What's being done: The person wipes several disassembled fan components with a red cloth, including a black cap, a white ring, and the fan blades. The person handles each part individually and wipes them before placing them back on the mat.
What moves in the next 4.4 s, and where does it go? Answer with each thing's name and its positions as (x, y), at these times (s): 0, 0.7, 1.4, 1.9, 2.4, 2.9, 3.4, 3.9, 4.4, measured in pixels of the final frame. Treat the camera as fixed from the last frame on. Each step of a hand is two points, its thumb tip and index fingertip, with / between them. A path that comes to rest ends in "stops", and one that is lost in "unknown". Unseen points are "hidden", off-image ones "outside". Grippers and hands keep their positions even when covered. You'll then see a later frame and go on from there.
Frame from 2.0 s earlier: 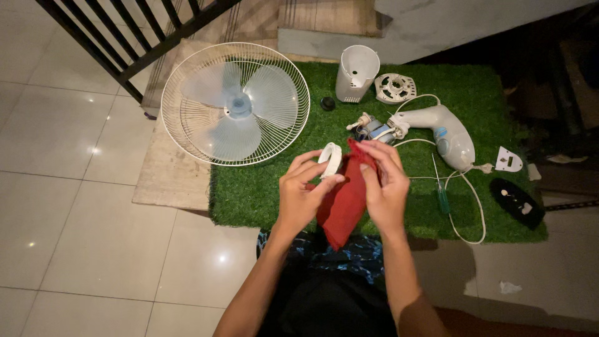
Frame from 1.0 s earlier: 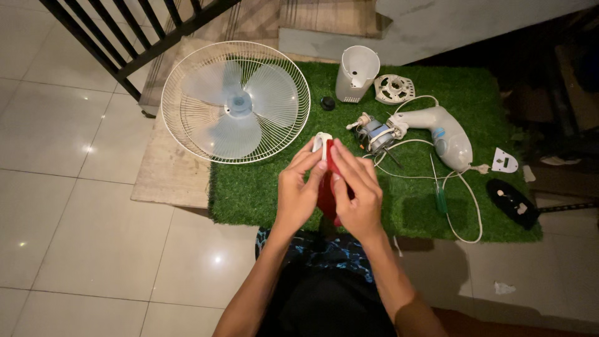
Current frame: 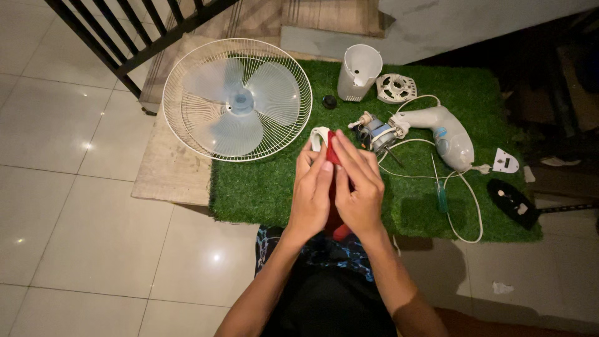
white plastic ring: (320, 140) (321, 141) (316, 141) (322, 142) (324, 143) (323, 142) (326, 144) (332, 146) (333, 146)
left hand: (326, 165)/(328, 140) (321, 153)/(328, 139) (303, 142)/(315, 133) (314, 148)/(323, 142) (311, 152)/(319, 148) (308, 154)/(318, 145) (313, 156)/(321, 147) (321, 158)/(328, 151) (320, 158)/(329, 153)
right hand: (340, 165)/(337, 140) (330, 176)/(328, 153) (343, 179)/(333, 158) (338, 171)/(334, 155) (342, 171)/(335, 157) (352, 165)/(349, 152) (347, 165)/(349, 152) (358, 159)/(361, 146) (360, 159)/(361, 144)

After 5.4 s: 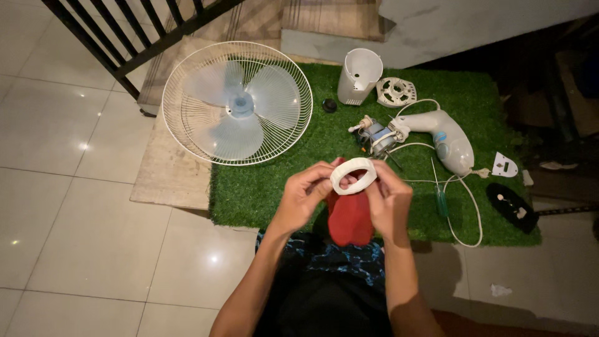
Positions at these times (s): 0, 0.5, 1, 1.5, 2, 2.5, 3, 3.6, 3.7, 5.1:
white plastic ring: (353, 176) (356, 176) (351, 170) (349, 170) (341, 163) (337, 163) (329, 150) (336, 148) (335, 150) (345, 155)
red cloth: (349, 213) (366, 201) (367, 202) (368, 202) (354, 195) (345, 198) (335, 205) (339, 191) (337, 196) (350, 202)
left hand: (336, 183)/(344, 181) (337, 188)/(344, 178) (335, 186)/(344, 173) (338, 184)/(343, 172) (338, 177)/(339, 165) (329, 178)/(339, 162) (323, 167)/(335, 150) (330, 163)/(338, 145) (329, 161)/(335, 145) (328, 165)/(336, 151)
right hand: (362, 178)/(358, 164) (380, 167)/(377, 152) (377, 166)/(370, 153) (373, 163)/(365, 151) (367, 164)/(362, 148) (355, 168)/(351, 151) (343, 179)/(339, 162) (341, 181)/(342, 169) (343, 181)/(341, 171) (375, 176)/(379, 163)

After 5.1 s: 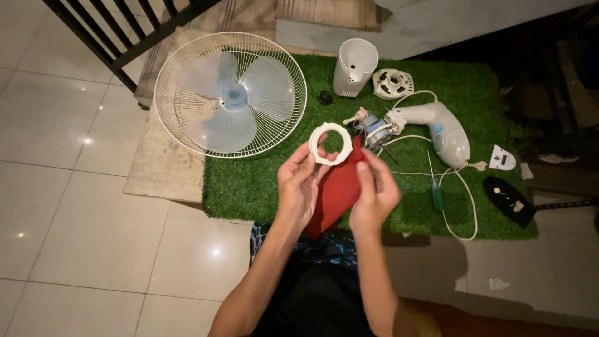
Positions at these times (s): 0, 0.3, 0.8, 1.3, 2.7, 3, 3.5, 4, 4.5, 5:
white plastic ring: (330, 143) (321, 144) (316, 148) (311, 142) (299, 168) (296, 164) (305, 157) (319, 160) (313, 160) (307, 161)
red cloth: (336, 191) (330, 191) (328, 183) (322, 191) (319, 208) (312, 204) (319, 199) (328, 185) (321, 175) (318, 178)
left hand: (312, 154)/(322, 139) (302, 156)/(312, 142) (299, 159)/(309, 145) (296, 157)/(305, 144) (311, 187)/(287, 145) (295, 167)/(260, 129) (285, 154)/(267, 127) (311, 157)/(321, 137) (305, 155)/(316, 136) (296, 154)/(307, 135)
right hand: (361, 165)/(366, 151) (350, 165)/(352, 151) (344, 140)/(338, 127) (348, 171)/(344, 159) (340, 173)/(341, 154) (327, 173)/(327, 155) (332, 168)/(329, 155) (335, 163)/(335, 150) (327, 159)/(326, 144) (322, 168)/(320, 153)

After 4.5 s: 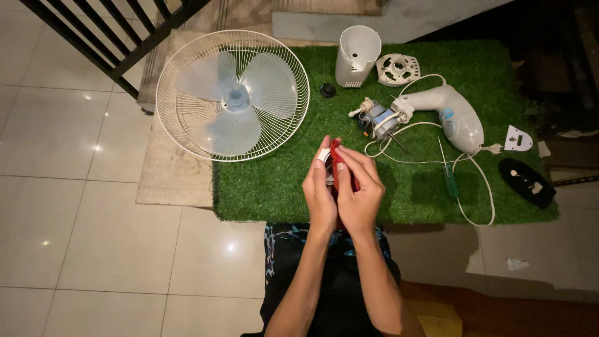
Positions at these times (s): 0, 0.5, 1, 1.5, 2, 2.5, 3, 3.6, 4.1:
white plastic ring: (327, 164) (321, 166) (323, 152) (315, 142) (324, 145) (312, 143) (309, 147) (310, 153) (310, 157)
red cloth: (336, 181) (333, 184) (336, 185) (332, 194) (338, 195) (317, 201) (313, 204) (318, 209) (320, 188)
left hand: (318, 160)/(327, 139) (308, 161)/(318, 138) (307, 141)/(323, 123) (294, 130)/(315, 112) (305, 133)/(324, 117) (297, 132)/(312, 114) (293, 136)/(310, 118) (293, 139)/(311, 122) (298, 143)/(315, 123)
right hand: (342, 163)/(339, 149) (337, 173)/(334, 158) (342, 163)/(336, 149) (336, 178)/(328, 164) (355, 156)/(348, 138) (323, 179)/(313, 168) (318, 178)/(308, 166) (326, 177)/(318, 163) (323, 158)/(315, 142)

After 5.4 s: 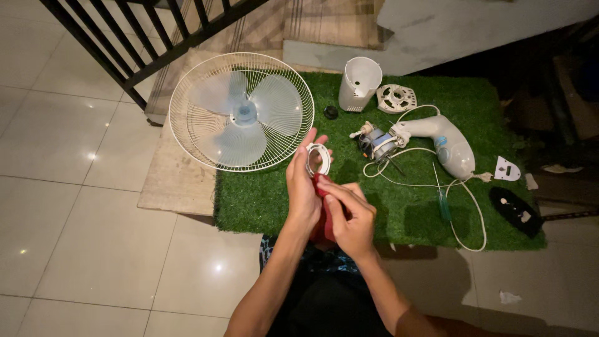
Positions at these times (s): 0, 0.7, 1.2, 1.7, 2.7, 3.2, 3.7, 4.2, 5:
white plastic ring: (318, 160) (313, 159) (318, 162) (333, 171) (312, 164) (315, 164) (306, 161) (320, 170) (303, 151)
red cloth: (323, 211) (321, 217) (321, 220) (347, 205) (323, 198) (330, 223) (311, 200) (330, 199) (332, 203)
left hand: (301, 147)/(312, 130) (299, 149)/(309, 129) (303, 154)/(310, 131) (325, 163)/(329, 139) (296, 149)/(308, 127) (295, 150)/(310, 128) (288, 149)/(301, 127) (307, 156)/(320, 137) (287, 132)/(304, 118)
right hand: (329, 195)/(323, 183) (329, 190)/(322, 177) (324, 191)/(320, 178) (358, 171)/(355, 156) (329, 184)/(324, 170) (344, 178)/(335, 162) (314, 197)/(307, 185) (342, 170)/(339, 158) (345, 173)/(340, 161)

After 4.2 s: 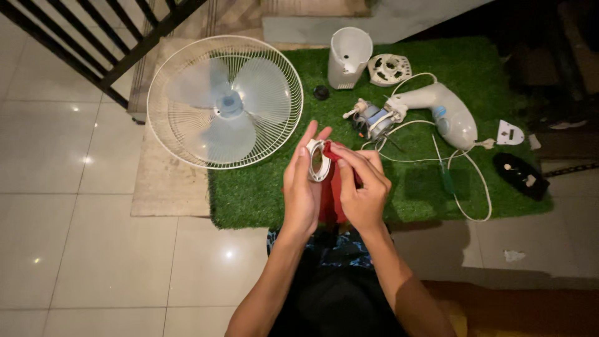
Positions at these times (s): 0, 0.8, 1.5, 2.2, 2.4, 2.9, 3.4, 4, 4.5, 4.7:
white plastic ring: (318, 160) (296, 140) (286, 126) (320, 97) stops
red cloth: (332, 187) (334, 191) (356, 166) stops
left hand: (301, 147)/(314, 122) (276, 123)/(293, 103) (269, 113)/(284, 103) (331, 103)/(305, 72) (330, 96)/(308, 62) (333, 98)/(314, 64) (329, 121)/(307, 101) (294, 125)/(290, 109) (266, 145)/(248, 115) (257, 146)/(242, 118)
right hand: (342, 158)/(337, 145) (345, 159)/(338, 147) (331, 145)/(331, 127) (332, 154)/(335, 135) stops

